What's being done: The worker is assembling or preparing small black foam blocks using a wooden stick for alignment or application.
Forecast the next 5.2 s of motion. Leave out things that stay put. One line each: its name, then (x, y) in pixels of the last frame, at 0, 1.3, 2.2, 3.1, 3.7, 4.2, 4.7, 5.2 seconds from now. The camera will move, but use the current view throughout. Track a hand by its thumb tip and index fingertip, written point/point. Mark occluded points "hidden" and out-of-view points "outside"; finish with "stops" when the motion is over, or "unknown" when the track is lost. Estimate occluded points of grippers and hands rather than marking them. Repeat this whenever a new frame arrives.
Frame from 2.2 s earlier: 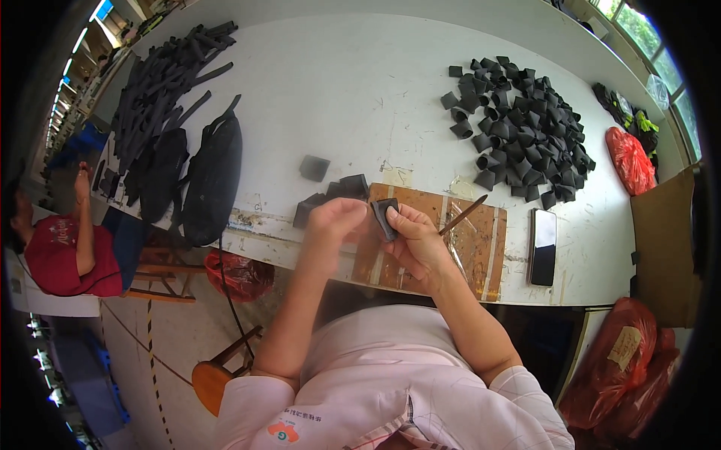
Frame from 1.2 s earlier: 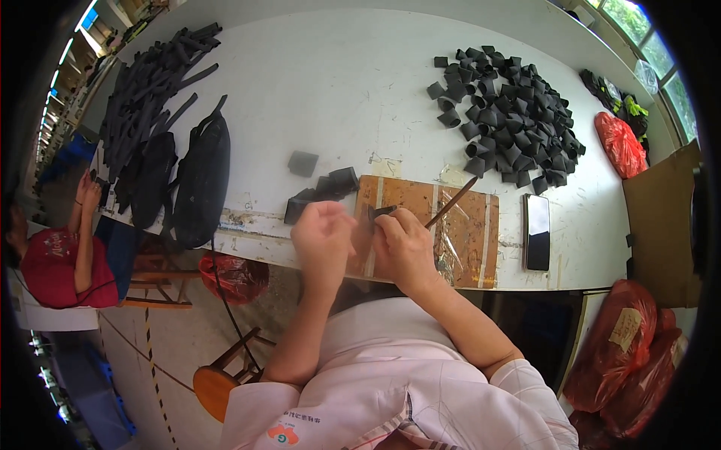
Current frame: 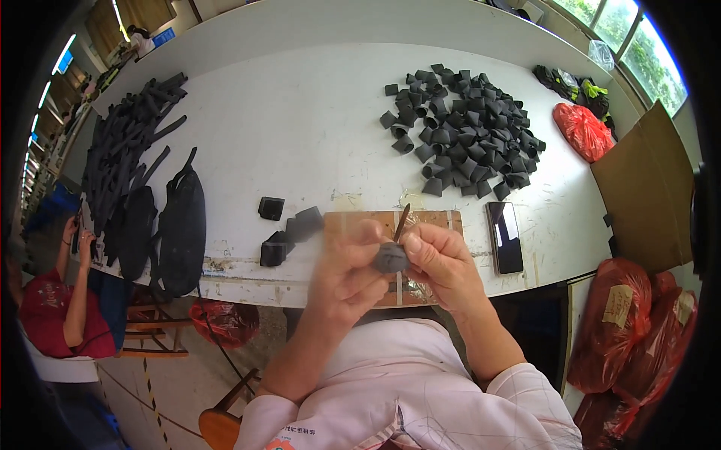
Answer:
black foam sleeve: (390, 258) (388, 219) hidden hidden hidden hidden hidden hidden
black foam sleeve: (270, 208) (270, 208) (310, 211) (366, 282) (357, 269) (375, 273) (396, 225) (403, 215)
left hand: (365, 244)/(375, 231) (377, 219)/(375, 207) (292, 214)/(292, 214) (342, 275)/(353, 265) (356, 270)/(354, 267) (367, 269)/(364, 260) (373, 216)/(379, 205) (383, 214)/(385, 205)
right hand: (407, 232)/(404, 258) (399, 234)/(406, 218) (355, 275)/(356, 266) (383, 271)/(367, 268) (364, 278)/(367, 267) (393, 265)/(393, 267) (405, 198)/(407, 223) (392, 240)/(405, 204)

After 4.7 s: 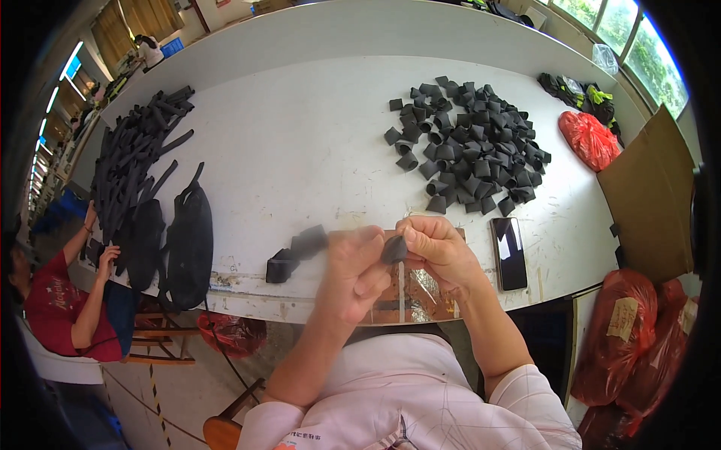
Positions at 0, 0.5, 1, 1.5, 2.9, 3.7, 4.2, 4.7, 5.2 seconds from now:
black foam sleeve: (393, 250) (397, 242) (384, 238) (390, 242) hidden hidden hidden hidden hidden
black foam sleeve: (278, 270) (278, 270) (278, 270) (278, 270) (331, 258) (335, 250) (341, 243) (362, 281) (395, 251)
left hand: (372, 239)/(379, 228) (381, 239)/(383, 229) (356, 240)/(365, 231) (373, 245)/(377, 228) (309, 257)/(308, 256) (332, 260)/(330, 259) (333, 253)/(330, 251) (350, 278)/(347, 271) (374, 238)/(380, 228)
right hand: (404, 221)/(406, 245) (391, 263)/(404, 228) (405, 254)/(411, 241) (406, 251)/(406, 244) (338, 265)/(344, 260) (347, 257)/(347, 235) (351, 250)/(348, 245) (373, 270)/(373, 281) (406, 218)/(410, 249)

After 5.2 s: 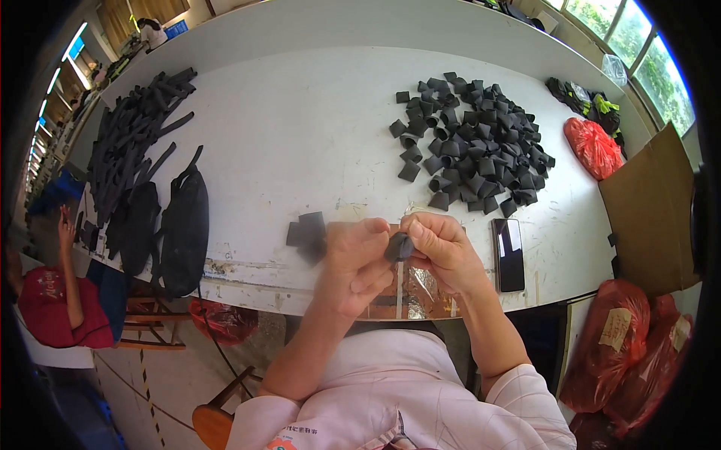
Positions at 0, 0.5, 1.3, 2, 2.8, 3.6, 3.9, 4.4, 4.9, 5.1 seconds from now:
black foam sleeve: (399, 247) (405, 240) (400, 238) (410, 238) (397, 235) (397, 233) (395, 236) (503, 146) hidden hidden
black foam sleeve: (312, 252) (312, 252) (312, 252) (312, 252) (312, 252) (312, 252) (312, 252) (317, 252) (323, 253) (347, 272)
left hand: (378, 233)/(385, 223) (365, 233)/(373, 228) (387, 239)/(389, 229) (403, 238)/(413, 228) (390, 237)/(395, 229) (388, 235)/(393, 227) (391, 240)/(396, 231) (320, 230)/(314, 226) (317, 257)/(315, 252) (337, 275)/(335, 271)
right hand: (412, 215)/(415, 246) (407, 219)/(404, 248) (403, 254)/(408, 241) (401, 253)/(405, 238) (409, 249)/(410, 235) (404, 245)/(408, 236) (401, 252)/(409, 243) (505, 178)/(488, 192) (359, 291)/(363, 283) (348, 285)/(347, 265)

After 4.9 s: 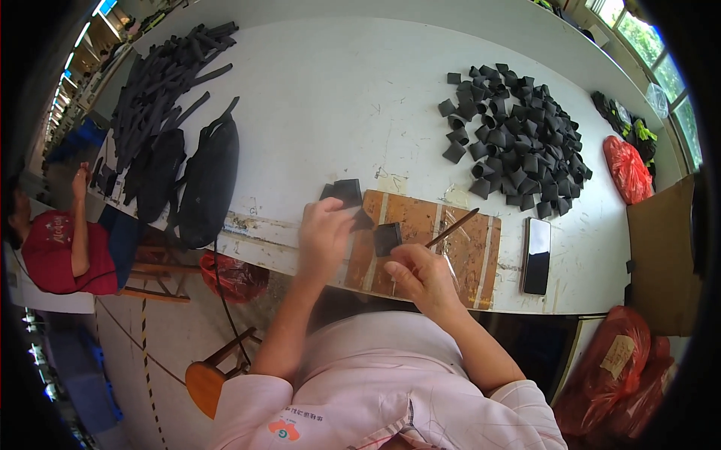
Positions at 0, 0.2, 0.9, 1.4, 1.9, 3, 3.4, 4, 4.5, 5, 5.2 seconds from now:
black foam sleeve: (358, 220) (386, 245) (380, 255) (376, 257) (379, 247) (450, 228) (461, 226) (456, 218) (446, 211) stops
left hand: (349, 224)/(348, 219) (371, 247)/(372, 241) (359, 245)/(365, 248) (363, 248)/(367, 250) (369, 246)/(362, 242) (433, 215)/(439, 195) (445, 209)/(452, 201) (445, 215)/(448, 200) (438, 218)/(439, 214) (436, 221)/(445, 210) (427, 217)/(439, 210)
right hand: (389, 267)/(394, 259) (380, 259)/(384, 238) (396, 269)/(392, 244) (377, 278)/(383, 246) (389, 253)/(389, 241) (462, 206)/(453, 233) (440, 245)/(464, 210) (457, 238)/(468, 231) (460, 224)/(467, 217) (458, 225)/(468, 223) (457, 224)/(467, 225)

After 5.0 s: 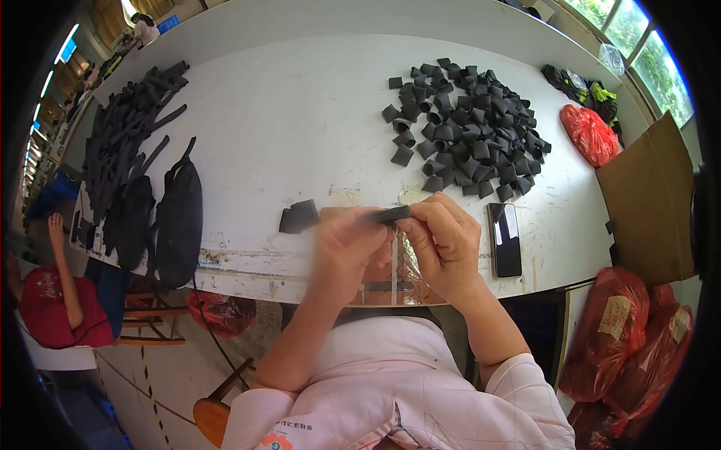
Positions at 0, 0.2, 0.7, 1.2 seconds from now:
left hand: (381, 224)/(389, 212) (371, 222)/(382, 212) (343, 249)/(339, 244) (343, 244)/(337, 241)
right hand: (402, 223)/(411, 220) (402, 223)/(411, 222) (426, 228)/(414, 235) (363, 280)/(372, 270)

